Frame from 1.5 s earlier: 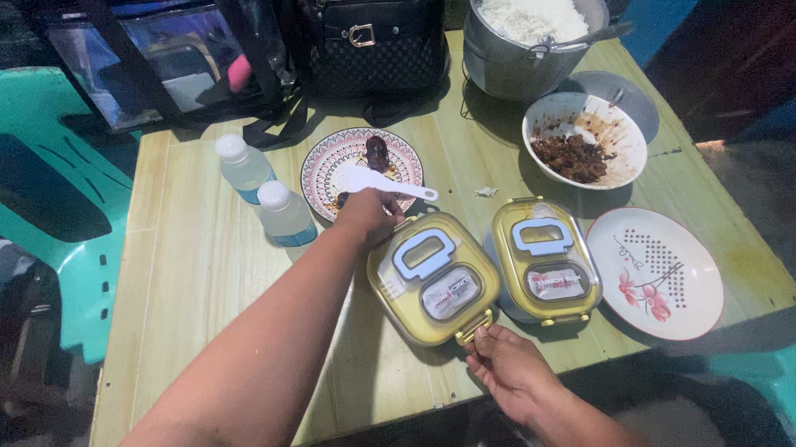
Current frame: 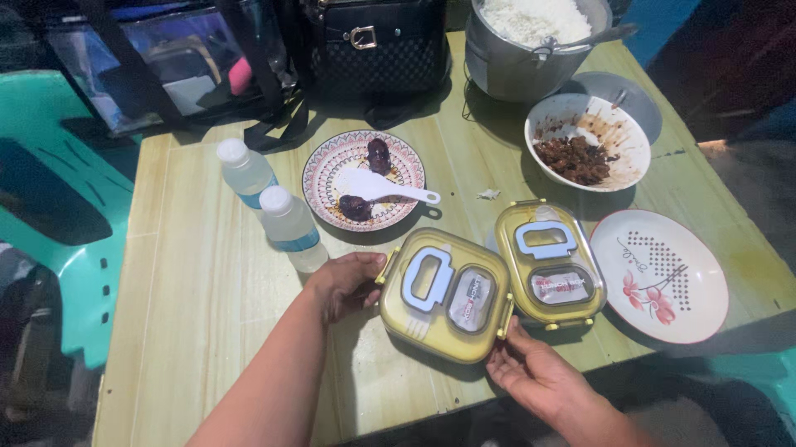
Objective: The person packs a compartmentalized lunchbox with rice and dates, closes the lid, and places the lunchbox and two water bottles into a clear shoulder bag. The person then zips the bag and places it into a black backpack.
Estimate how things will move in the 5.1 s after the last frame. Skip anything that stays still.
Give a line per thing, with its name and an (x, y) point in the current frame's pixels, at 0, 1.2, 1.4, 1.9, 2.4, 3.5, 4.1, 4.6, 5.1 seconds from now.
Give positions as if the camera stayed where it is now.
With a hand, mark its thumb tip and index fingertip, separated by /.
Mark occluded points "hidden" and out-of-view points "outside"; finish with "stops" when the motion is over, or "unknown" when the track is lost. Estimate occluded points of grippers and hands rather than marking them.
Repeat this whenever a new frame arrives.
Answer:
yellow-lidded lunchbox: (445, 294) (441, 301) (440, 295) (444, 297) (448, 301) (468, 197) (468, 223) (448, 327) (457, 310)
left hand: (382, 260)/(382, 263) (384, 266)/(385, 267) (379, 283)/(382, 274) (398, 264)/(387, 256) (383, 261)/(405, 276) (363, 161)/(433, 151) (371, 184)/(430, 180) (447, 243)/(450, 273) (434, 266)/(422, 243)
right hand: (513, 328)/(508, 323) (496, 334)/(492, 320) (496, 326)/(492, 319) (501, 312)/(488, 319) (494, 301)/(475, 307) (539, 128)/(495, 139) (537, 180)/(492, 183) (497, 327)/(460, 322) (494, 318)/(473, 314)

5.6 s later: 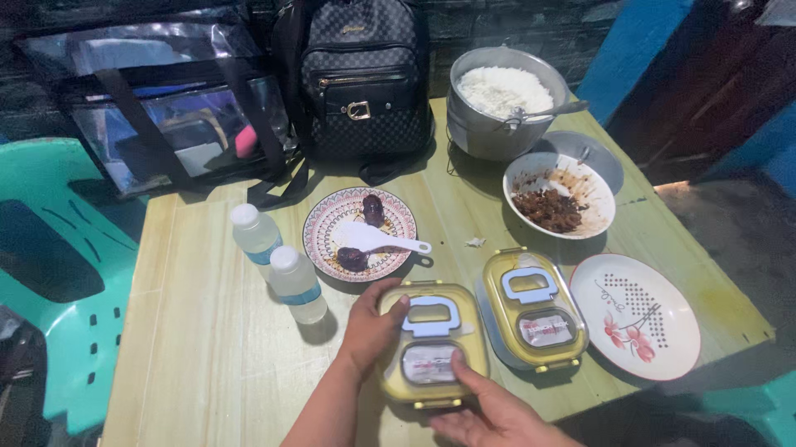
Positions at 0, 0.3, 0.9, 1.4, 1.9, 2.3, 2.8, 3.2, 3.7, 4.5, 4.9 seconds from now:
patterned plate with dates and rice paddle: (359, 233) (359, 233) (363, 223) (412, 212) (450, 210) (452, 209) (446, 211) stops
water bottle with blue label: (297, 286) (297, 286) (297, 286) (297, 286) (297, 286) (297, 286) (297, 286) (289, 282) (274, 270) (370, 207) (424, 208)
water bottle with blue label: (256, 237) (256, 237) (256, 237) (256, 237) (256, 237) (256, 237) (256, 237) (249, 235) (307, 196) (480, 174) (565, 186)
left hand: (409, 299)/(401, 281) (379, 289)/(352, 278) (350, 273)/(325, 263) (395, 256)/(373, 251) (434, 254)/(407, 243) (415, 243)/(392, 233) (306, 297)/(259, 301) (320, 283)/(265, 261) (298, 266)/(278, 260) (349, 153)/(388, 186) (459, 224)/(433, 208)
right hand: (459, 362)/(446, 378) (490, 322)/(488, 316) (414, 228)/(413, 209) (460, 227)/(467, 205) (488, 232)/(498, 202) (479, 227)/(482, 202) (337, 236)/(325, 213) (249, 246)/(224, 200) (285, 202)/(299, 183) (512, 113)/(476, 135) (560, 169)/(598, 142)

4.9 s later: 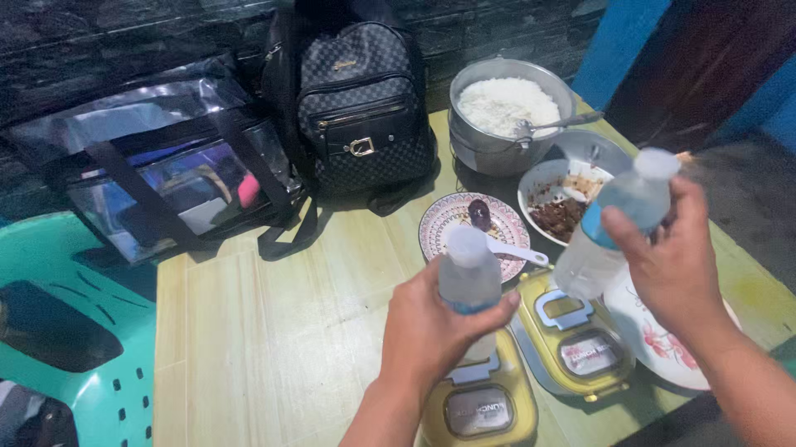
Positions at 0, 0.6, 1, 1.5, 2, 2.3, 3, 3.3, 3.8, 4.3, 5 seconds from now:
water bottle with blue label: (470, 276) (489, 342) (495, 352) (497, 367) (472, 382) stops
water bottle with blue label: (613, 226) (611, 294) (610, 302) (619, 310) stops
clear shoulder bag with black straps: (168, 168) (168, 168) (168, 168) (168, 168) (168, 168) (168, 168) (179, 172) (150, 193) (161, 260) (262, 347) (265, 393)
left hand: (517, 298)/(477, 271) (522, 375)/(492, 317) (531, 385)/(494, 323) (535, 415)/(477, 329) (428, 355)/(362, 304) (293, 264)/(273, 245) (171, 142)/(127, 100) (161, 138)/(140, 120) (150, 210)/(160, 191) (248, 303)/(240, 268) (270, 291)/(286, 264)
right hand: (610, 214)/(648, 178) (598, 297)/(649, 265) (589, 306)/(655, 270) (580, 331)/(657, 261) (711, 328)/outside (568, 390)/(619, 340) (414, 396)/(406, 374) (383, 395)/(377, 376) (319, 399)/(313, 355) (280, 331)/(286, 288) (258, 315)/(264, 279)

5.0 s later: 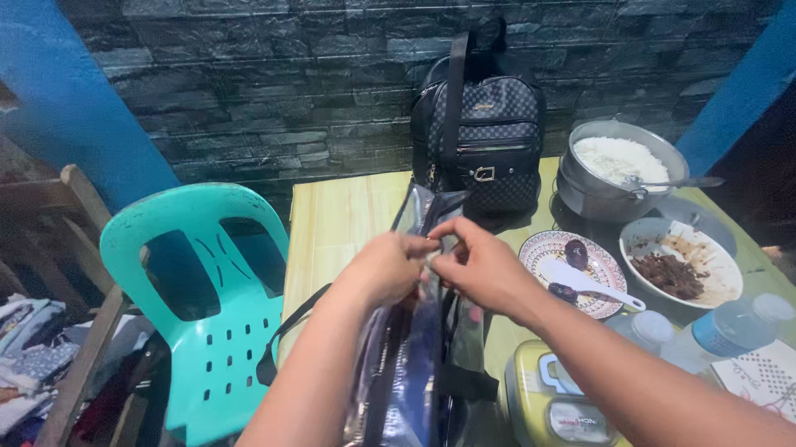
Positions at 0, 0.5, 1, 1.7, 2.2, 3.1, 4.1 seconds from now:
clear shoulder bag with black straps: (410, 335) (426, 329) (416, 326) (416, 328) (416, 330) (428, 300) (422, 253)
left hand: (427, 254)/(434, 238) (427, 253)/(409, 262) (418, 242)/(399, 262) (434, 198)/(429, 200) (433, 200)/(434, 199) (459, 204)/(438, 192) (366, 175)/(370, 161)
right hand: (434, 264)/(433, 241) (470, 165)/(479, 174) (453, 194)/(453, 212) (441, 200)/(441, 195) (428, 226)/(426, 218) (430, 417)/(411, 363) (449, 287)/(446, 280)

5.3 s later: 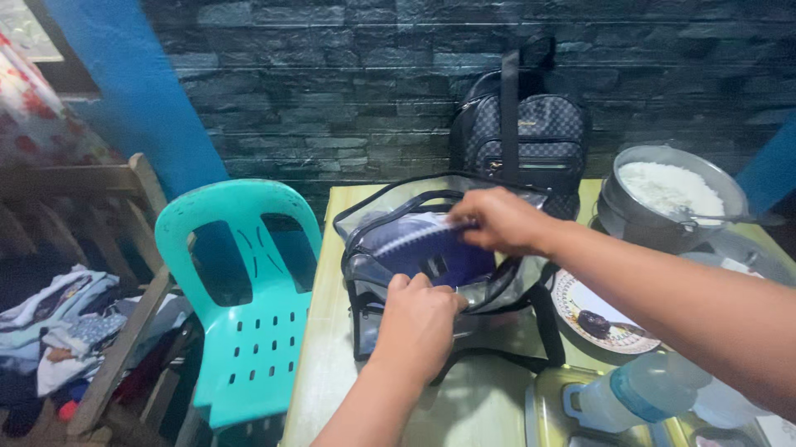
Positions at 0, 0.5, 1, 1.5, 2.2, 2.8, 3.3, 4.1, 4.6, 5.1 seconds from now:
yellow-lidded lunchbox: (587, 412) (587, 412) (587, 412) (587, 412) (587, 412) (587, 412) (587, 412) (600, 439) (603, 434) (614, 424)
water bottle with blue label: (641, 390) (641, 390) (641, 390) (641, 390) (652, 398) (519, 372) (503, 381) stops
purple spiral notebook: (435, 252) (423, 253) (404, 250) (418, 248) stops
left hand: (445, 316)/(458, 312) (445, 318)/(456, 316) (482, 300)/(445, 305) (433, 295)/(403, 233) (427, 287)/(422, 258) (425, 288)/(423, 278) (427, 280)/(422, 272) (440, 300)/(422, 278) (438, 299)/(419, 279) (431, 298)/(420, 277)
right hand: (466, 240)/(451, 223) (398, 279)/(376, 261) (435, 242)/(411, 227) (494, 254)/(480, 238) (654, 428)/(635, 367) (520, 381)/(513, 335) (498, 404)/(492, 341) outside outside (637, 436)/(616, 441)

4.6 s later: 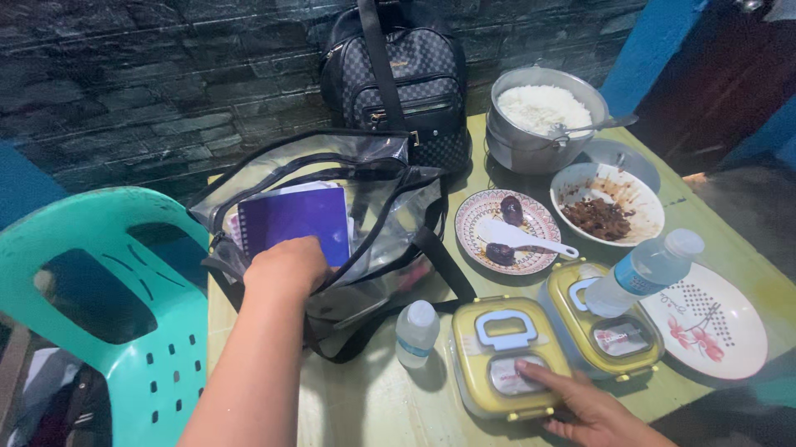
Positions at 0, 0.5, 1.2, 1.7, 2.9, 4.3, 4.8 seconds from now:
yellow-lidded lunchbox: (507, 356) (513, 346) (550, 263) (451, 124) (235, 112) (328, 201) (345, 212)
clear shoulder bag with black straps: (330, 238) (330, 238) (330, 238) (333, 243) (350, 244) (347, 233) (341, 235)
purple spiral notebook: (295, 225) (294, 222) (296, 220) (300, 225) (287, 205) (296, 206) (288, 213)
left hand: (334, 271)/(313, 255) (327, 272)/(314, 252) (327, 269)/(315, 255) (339, 271)/(320, 258) (361, 221)/(370, 189) (313, 251)/(336, 230) (318, 248)/(338, 232)
right hand: (525, 372)/(528, 364) (543, 344)/(531, 352) (609, 274)/(577, 275) (531, 129)/(487, 130) (346, 134)/(324, 135) (400, 195)/(362, 161) (398, 191)/(365, 188)

